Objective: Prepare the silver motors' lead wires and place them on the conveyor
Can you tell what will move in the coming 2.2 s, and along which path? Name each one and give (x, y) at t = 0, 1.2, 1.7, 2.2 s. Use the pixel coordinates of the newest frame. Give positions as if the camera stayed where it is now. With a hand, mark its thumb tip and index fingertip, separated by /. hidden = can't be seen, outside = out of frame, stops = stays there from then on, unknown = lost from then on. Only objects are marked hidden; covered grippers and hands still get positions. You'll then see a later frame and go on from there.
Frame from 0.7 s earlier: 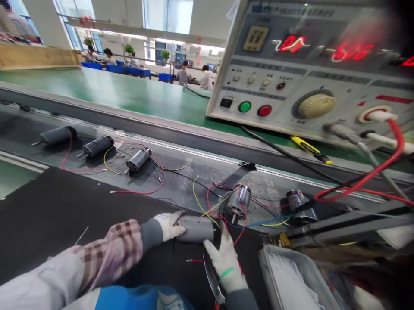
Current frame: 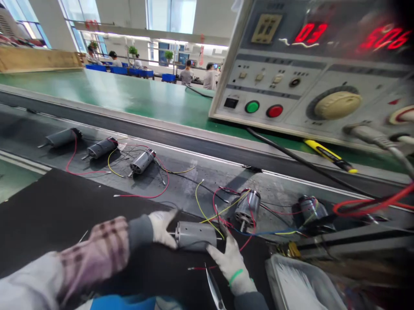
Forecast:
silver cylindrical motor with red and yellow lead wires: (196, 237) (170, 274) (167, 268) (165, 262)
left hand: (172, 240)/(177, 205) (132, 267)/(130, 265) (191, 258)/(199, 245) (168, 237)/(165, 240)
right hand: (212, 243)/(222, 226) (192, 274)/(201, 244) (192, 258)/(199, 238) (187, 252)/(190, 230)

